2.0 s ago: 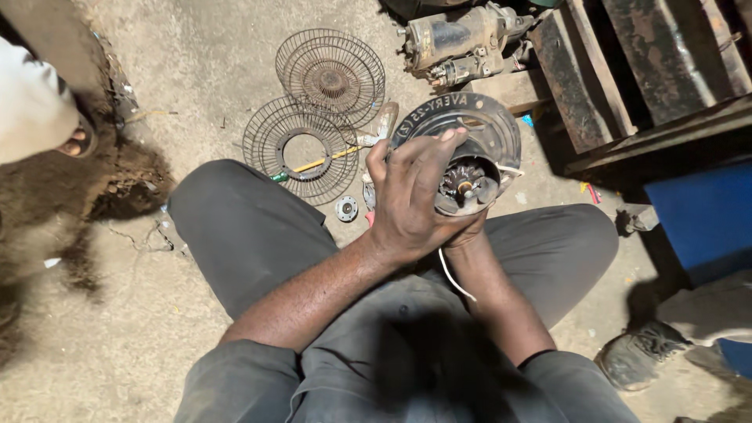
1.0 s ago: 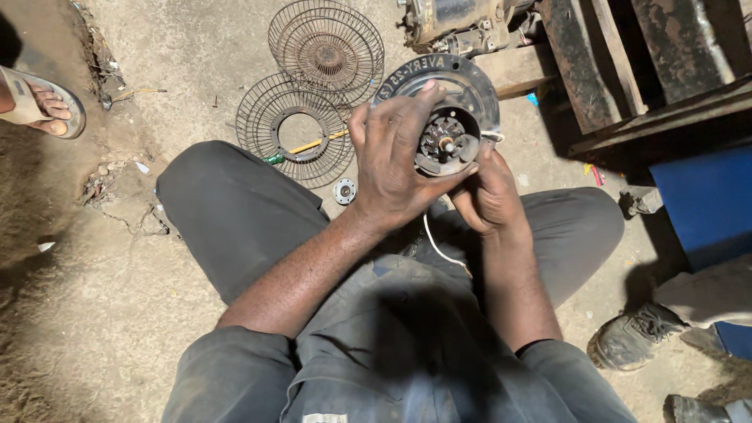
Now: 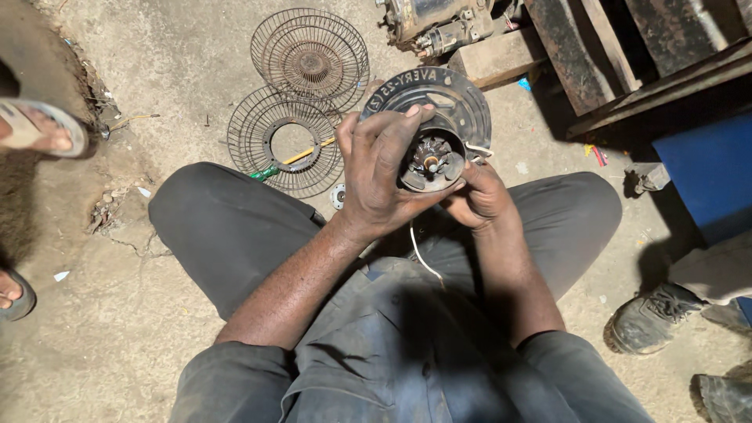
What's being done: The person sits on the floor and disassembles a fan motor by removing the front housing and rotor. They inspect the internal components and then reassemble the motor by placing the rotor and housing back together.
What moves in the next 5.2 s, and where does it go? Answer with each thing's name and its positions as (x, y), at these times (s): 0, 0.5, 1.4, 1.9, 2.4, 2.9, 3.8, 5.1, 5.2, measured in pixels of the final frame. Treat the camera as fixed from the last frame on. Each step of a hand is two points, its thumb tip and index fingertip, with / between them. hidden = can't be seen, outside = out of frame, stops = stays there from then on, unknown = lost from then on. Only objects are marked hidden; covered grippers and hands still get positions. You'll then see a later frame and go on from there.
black fan motor with round mounting plate: (429, 132) (430, 133) (423, 129) (423, 126) (354, 101) (377, 113) (383, 119) (377, 114) (379, 114)
left hand: (460, 182)/(415, 117) (460, 188)/(421, 116) (459, 183)/(414, 117) (457, 177)/(405, 105) (333, 105)/(360, 93) (350, 105)/(387, 92) (355, 106)/(390, 95) (348, 105)/(383, 94) (349, 104)/(384, 93)
right hand: (464, 160)/(435, 135) (460, 162)/(438, 134) (503, 146)/(427, 125) (492, 151)/(427, 128) (388, 195)/(402, 129) (363, 163)/(419, 94) (367, 166)/(420, 99) stops

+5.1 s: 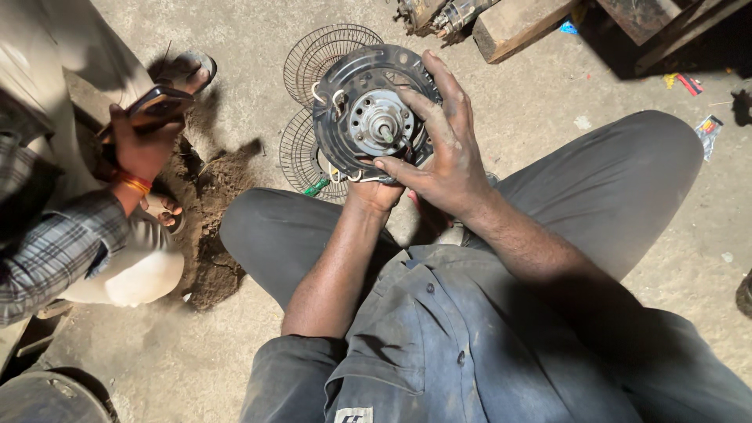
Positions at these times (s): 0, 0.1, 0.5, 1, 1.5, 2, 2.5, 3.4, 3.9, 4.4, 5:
black fan motor with round mounting plate: (376, 114) (378, 114) (383, 108) (397, 115) (407, 107) (498, 76) (471, 75) (464, 87) stops
small round silver motor end cap: (363, 202) (363, 202) (363, 202) (363, 202) (363, 202) (363, 202) (365, 178) (370, 132) (348, 108) (358, 121) (375, 130)
left hand: (354, 113)/(383, 93) (354, 112)/(384, 92) (379, 123)/(340, 83) (451, 154)/(363, 122) (462, 152)/(372, 95) (380, 150)/(382, 148) (385, 202)/(386, 200) (335, 113)/(369, 107) (357, 136)/(337, 98) (380, 141)/(342, 90) (402, 153)/(364, 97)
right hand: (376, 166)/(401, 91) (376, 166)/(401, 90) (428, 143)/(439, 96) (465, 113)/(427, 96) (447, 115)/(419, 103) (522, 63)/(501, 61) (500, 87)/(478, 76) (493, 88)/(468, 80) (498, 85)/(474, 74) (496, 87)/(473, 76) (499, 87)/(472, 80)

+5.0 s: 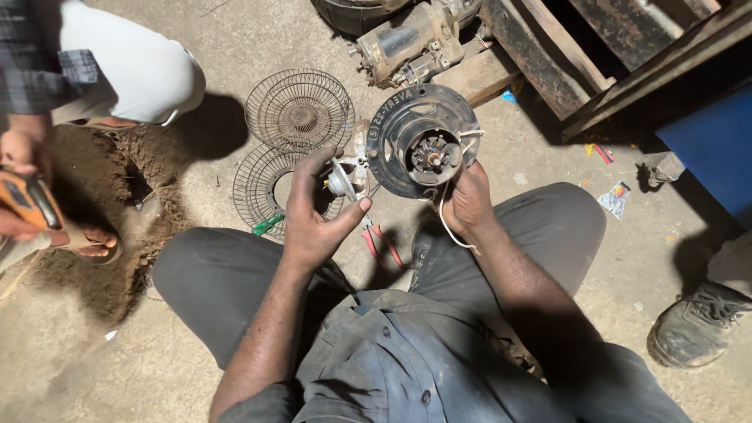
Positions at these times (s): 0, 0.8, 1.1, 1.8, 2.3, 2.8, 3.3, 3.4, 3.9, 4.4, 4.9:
black fan motor with round mounting plate: (425, 142) (421, 151) (412, 157) (401, 182) (410, 180) (425, 179) (421, 183) (420, 186) (413, 182) (412, 180) (404, 180)
small round silver motor end cap: (341, 181) (321, 182) (344, 194) (365, 225) (372, 232) (374, 235) (366, 237) (365, 238) (360, 237) stops
left hand: (365, 203)/(332, 149) (319, 188)/(316, 145) (341, 176)/(352, 175) (370, 189)/(379, 179) (374, 183)/(388, 179) (380, 189)/(397, 182) (372, 185)/(383, 180) (373, 184)/(384, 180) (367, 181)/(379, 171) (366, 178)/(383, 185) (363, 182)/(379, 184)
right hand: (456, 149)/(433, 139) (455, 156)/(437, 142) (448, 157)/(428, 145) (431, 171)/(416, 145) (431, 162)/(403, 168) (448, 163)/(414, 167) (444, 168)/(414, 167) (436, 167)/(412, 164) (433, 171)/(405, 170) (433, 168)/(407, 170) (457, 143)/(413, 151)

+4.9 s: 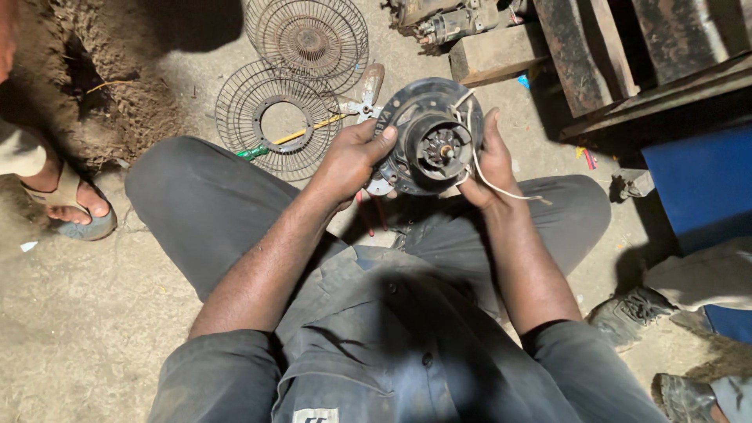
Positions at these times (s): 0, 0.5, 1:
black fan motor with round mounting plate: (431, 139) (417, 137) (406, 132)
small round silver motor end cap: (378, 183) (370, 178) (371, 125)
left hand: (394, 129)/(406, 137) (381, 124)/(382, 126) (393, 131)/(374, 96)
right hand: (495, 113)/(442, 110) (451, 144)/(444, 119) (434, 139)/(426, 122)

